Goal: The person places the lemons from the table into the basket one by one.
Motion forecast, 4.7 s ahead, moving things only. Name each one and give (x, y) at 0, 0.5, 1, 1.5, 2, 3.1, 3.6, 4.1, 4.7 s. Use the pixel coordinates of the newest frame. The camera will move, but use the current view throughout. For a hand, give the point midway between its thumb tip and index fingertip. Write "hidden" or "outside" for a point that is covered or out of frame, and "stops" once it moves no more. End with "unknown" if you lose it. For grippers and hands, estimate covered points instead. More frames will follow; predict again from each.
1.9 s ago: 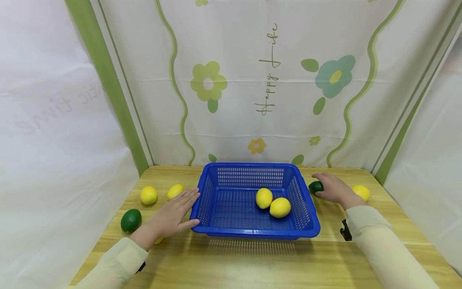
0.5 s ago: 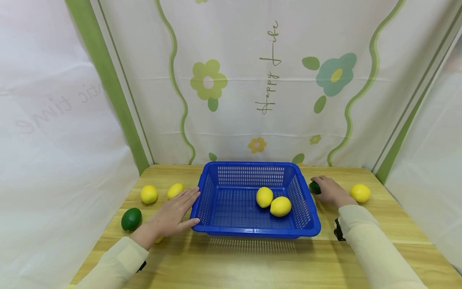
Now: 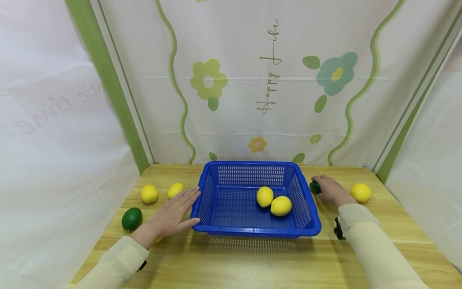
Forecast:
dark green lemon: (316, 186) (316, 186) (317, 183) (319, 178) (321, 173) (320, 170) (319, 172) (314, 173) (301, 176)
right hand: (316, 187) (317, 187) (317, 184) (321, 179) (324, 175) (322, 171) (320, 173) (314, 175) (299, 180)

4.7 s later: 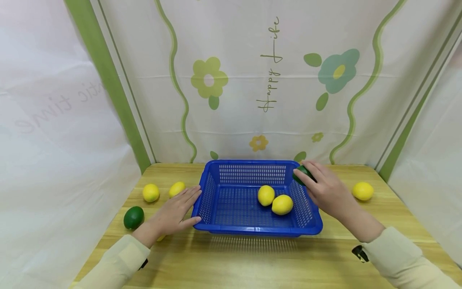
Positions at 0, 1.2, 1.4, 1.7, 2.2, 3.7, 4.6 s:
dark green lemon: (302, 175) (269, 186) (266, 187) (265, 191) (262, 197) (261, 207) (262, 209)
right hand: (300, 178) (268, 189) (265, 192) (263, 195) (260, 202) (259, 211) (259, 212)

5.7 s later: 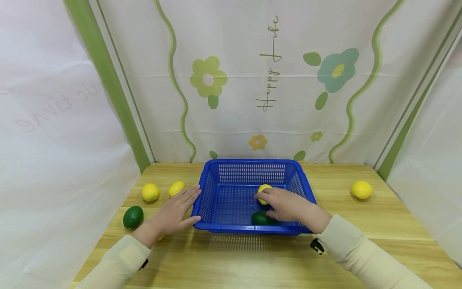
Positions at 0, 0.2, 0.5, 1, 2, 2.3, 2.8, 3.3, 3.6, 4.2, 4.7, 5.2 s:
right hand: (261, 208) (262, 206) (266, 203) (277, 194) (314, 180) (329, 176) (347, 172) (358, 173) (359, 175) (357, 182) (356, 186) (356, 188)

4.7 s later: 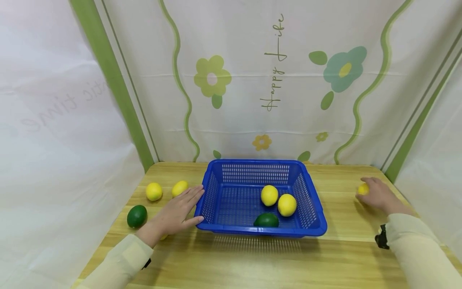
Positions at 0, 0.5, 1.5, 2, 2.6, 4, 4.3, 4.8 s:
yellow lemon: (365, 190) (365, 191) (365, 192) (365, 192) (366, 188) (363, 174) (362, 172) (356, 168)
right hand: (362, 188) (362, 190) (364, 191) (364, 192) (364, 189) (362, 178) (361, 177) (356, 175)

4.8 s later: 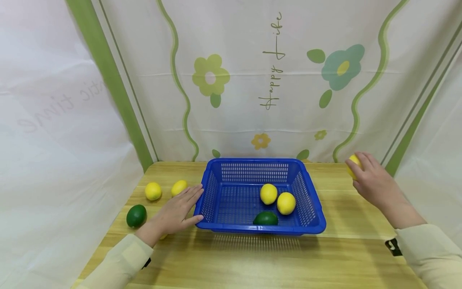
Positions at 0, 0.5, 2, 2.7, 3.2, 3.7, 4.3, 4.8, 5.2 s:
yellow lemon: (354, 166) (350, 165) (319, 168) (296, 174) (283, 177) (273, 182) (268, 186) (268, 189) (268, 191)
right hand: (354, 173) (349, 171) (316, 173) (295, 179) (282, 182) (271, 188) (266, 192) (265, 195) (265, 197)

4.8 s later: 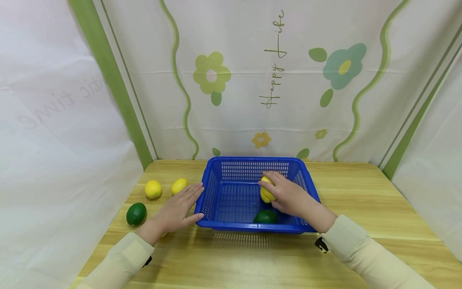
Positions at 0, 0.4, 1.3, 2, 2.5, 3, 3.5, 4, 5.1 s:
yellow lemon: (269, 188) (268, 190) (270, 194) (271, 196) (272, 197) (271, 202) (274, 205) stops
right hand: (266, 194) (266, 196) (268, 198) (268, 201) (269, 202) (270, 200) (276, 197) (284, 195) (303, 192)

